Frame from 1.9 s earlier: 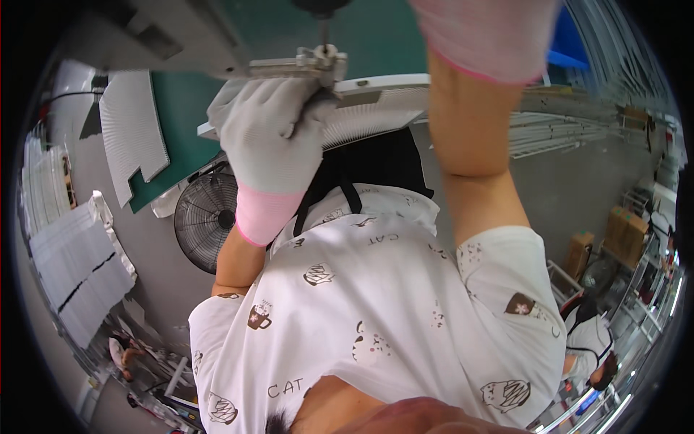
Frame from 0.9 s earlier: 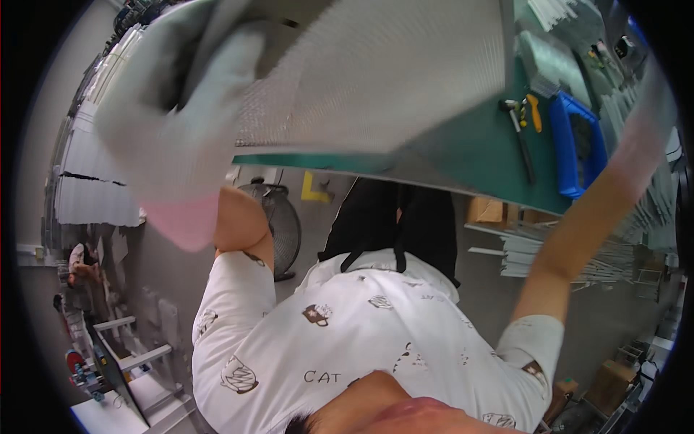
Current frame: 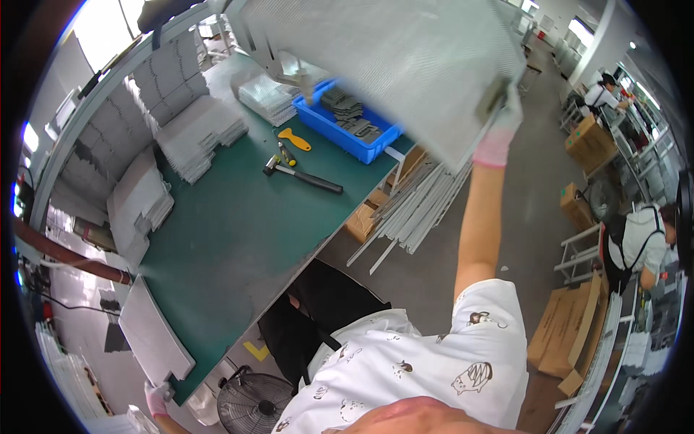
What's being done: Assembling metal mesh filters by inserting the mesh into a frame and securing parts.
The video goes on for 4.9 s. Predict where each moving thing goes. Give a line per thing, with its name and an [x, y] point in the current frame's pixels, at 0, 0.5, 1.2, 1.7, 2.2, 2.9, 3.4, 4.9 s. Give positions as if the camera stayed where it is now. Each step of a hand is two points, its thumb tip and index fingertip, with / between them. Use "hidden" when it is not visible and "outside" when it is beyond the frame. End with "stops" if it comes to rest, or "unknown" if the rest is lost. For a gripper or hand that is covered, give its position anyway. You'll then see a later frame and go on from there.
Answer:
framed metal mesh filter: [396, 60] [411, 24] hidden hidden hidden hidden hidden hidden
notched silver mesh sheet: [152, 331] [143, 343] [239, 243] [244, 245] [244, 245] [244, 245] hidden hidden
thin notched mesh sheet: [136, 201] [136, 201] [136, 201] [107, 179] [202, 244] [239, 245] [244, 246] [255, 250]
left hand: [163, 383]/[155, 376] [123, 385]/[125, 380] [268, 294]/[235, 295] [264, 291]/[237, 284] [182, 277]/[176, 269] [220, 276]/[203, 270] [223, 278]/[203, 269] [227, 280]/[225, 266]
right hand: [513, 85]/[496, 74] [483, 22]/[500, 24] [164, 172]/[173, 164] [132, 140]/[128, 135] [256, 206]/[252, 198] [297, 231]/[295, 219] [298, 236]/[297, 224] [233, 115]/[237, 102]

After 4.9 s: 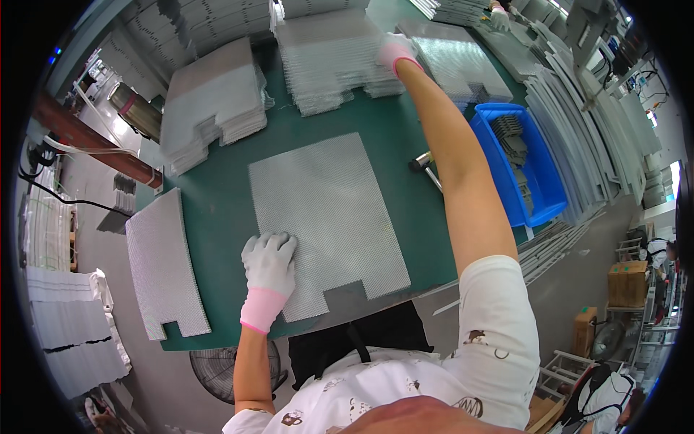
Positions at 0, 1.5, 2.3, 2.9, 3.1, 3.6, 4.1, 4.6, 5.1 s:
wavy notched mesh sheet: [331, 46] [336, 39] [334, 48] [331, 159] [329, 227] stops
left hand: [288, 259]/[293, 241] [284, 248]/[281, 234] [327, 41]/[306, 41] [257, 167]/[246, 150] [279, 259]/[258, 236] [283, 263]/[261, 243] [282, 262]/[253, 237] [285, 267]/[291, 250] [287, 262]/[290, 248]
right hand: [374, 60]/[385, 48] [379, 26]/[386, 14] [365, 62]/[372, 50] [407, 133]/[412, 126] [400, 232]/[405, 221] [392, 240]/[400, 227] [384, 243]/[398, 220] [418, 70]/[452, 63] [388, 44]/[416, 31]

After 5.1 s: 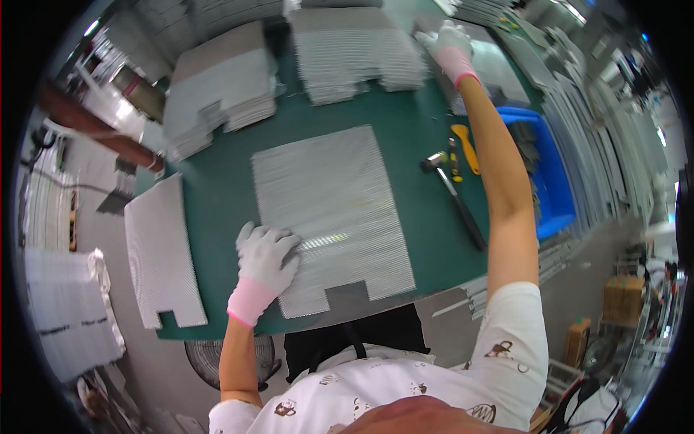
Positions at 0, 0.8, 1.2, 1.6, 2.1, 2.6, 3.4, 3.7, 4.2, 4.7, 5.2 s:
thin notched mesh sheet: [217, 78] [217, 78] [217, 78] [217, 78] [217, 76] [219, 76] [254, 121] [280, 180] [339, 234] [331, 232] [327, 221]
left hand: [290, 256]/[293, 242] [302, 247]/[299, 241] [302, 245]/[303, 239] [301, 243]/[298, 241] [301, 242]/[299, 240] [302, 240]/[298, 239] [153, 235]/[146, 210] [213, 233]/[189, 206] [284, 270]/[259, 239] [283, 272]/[260, 244] [284, 275]/[260, 249]
right hand: [408, 37]/[437, 26] [250, 85]/[258, 74] [251, 67]/[266, 53] [223, 102]/[256, 63] [229, 79]/[264, 49] [243, 50]/[270, 37] [356, 133]/[361, 88] [405, 199]/[419, 163] [415, 224]/[419, 204] [401, 239]/[408, 213] [395, 244]/[403, 218]

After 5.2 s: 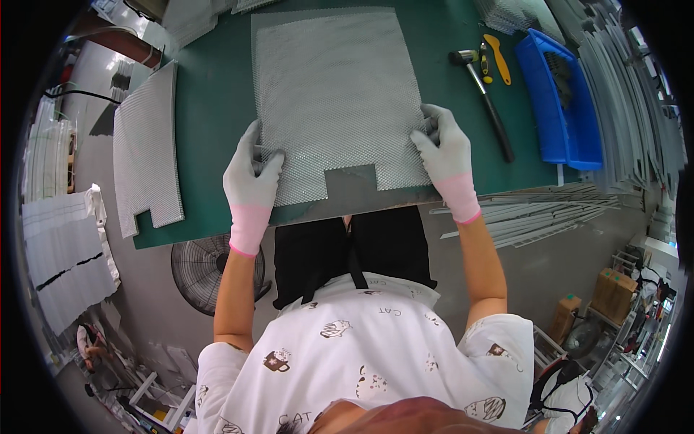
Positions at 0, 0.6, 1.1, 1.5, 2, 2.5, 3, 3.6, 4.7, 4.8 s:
shiny notched mesh sheet: outside outside outside outside outside outside outside [337, 4] [340, 99] [339, 99]
left hand: [279, 156]/[255, 125] [279, 156]/[292, 131] [292, 147]/[299, 138] [293, 147]/[299, 138] [296, 142]/[299, 138] [289, 139]/[295, 133] [273, 164]/[280, 155] [283, 31]/[294, 24] [287, 152]/[258, 116] [285, 156]/[256, 121]
right hand: [415, 135]/[426, 109] [408, 121]/[418, 111] outside outside outside outside outside [405, 117]/[401, 40] [419, 136]/[429, 118] [417, 138]/[427, 121]

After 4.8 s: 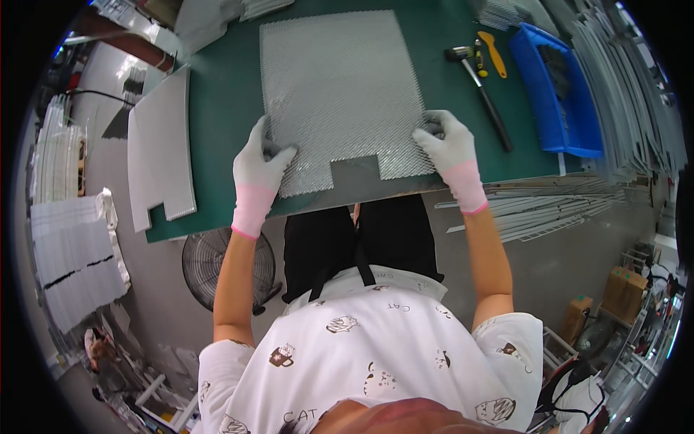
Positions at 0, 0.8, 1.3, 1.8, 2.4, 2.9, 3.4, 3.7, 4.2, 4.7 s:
shiny notched mesh sheet: [343, 98] [344, 95] [353, 91] [353, 91] [351, 114] [357, 144] [356, 149] [358, 153] [365, 150] [367, 148]
gray-green plastic latch: hidden hidden hidden hidden [572, 95] [422, 233] [395, 224] [390, 218] [398, 220] [401, 214]
left hand: [292, 151]/[265, 120] [319, 167]/[316, 113] [324, 168]/[329, 124] [287, 172]/[313, 133] [314, 184]/[325, 136] [364, 263]/[368, 255] [350, 217]/[354, 214] [348, 219]/[353, 216] [407, 191]/[403, 182] [398, 182]/[401, 178]
right hand: [418, 131]/[428, 116] [352, 210]/[346, 147] [377, 214]/[373, 160] [557, 74]/[554, 62] [590, 104]/[575, 84] [412, 239]/[417, 222] [393, 221]/[386, 225] [387, 217]/[381, 218] [383, 222]/[379, 217] [382, 214]/[379, 212]

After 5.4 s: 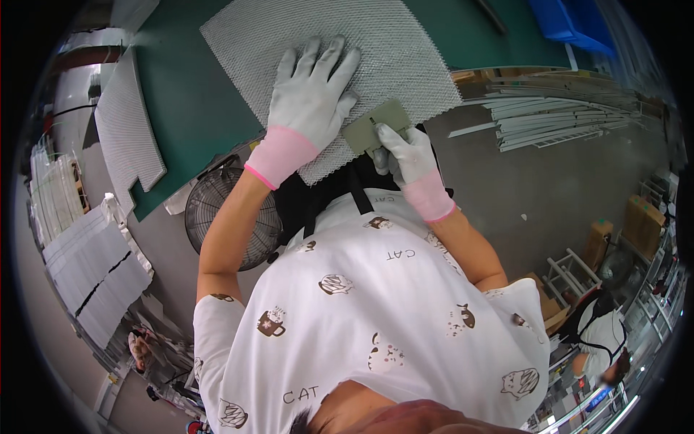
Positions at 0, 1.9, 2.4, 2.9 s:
shiny notched mesh sheet: [336, 71] outside stops
gray-green plastic latch: [375, 127] [309, 28] stops
bent metal frame strip: hidden [358, 243] [375, 231] [380, 229]
left hand: [351, 93]/[353, 52] [76, 130]/[86, 90] [229, 73]/[233, 62] [228, 75]/[236, 68]

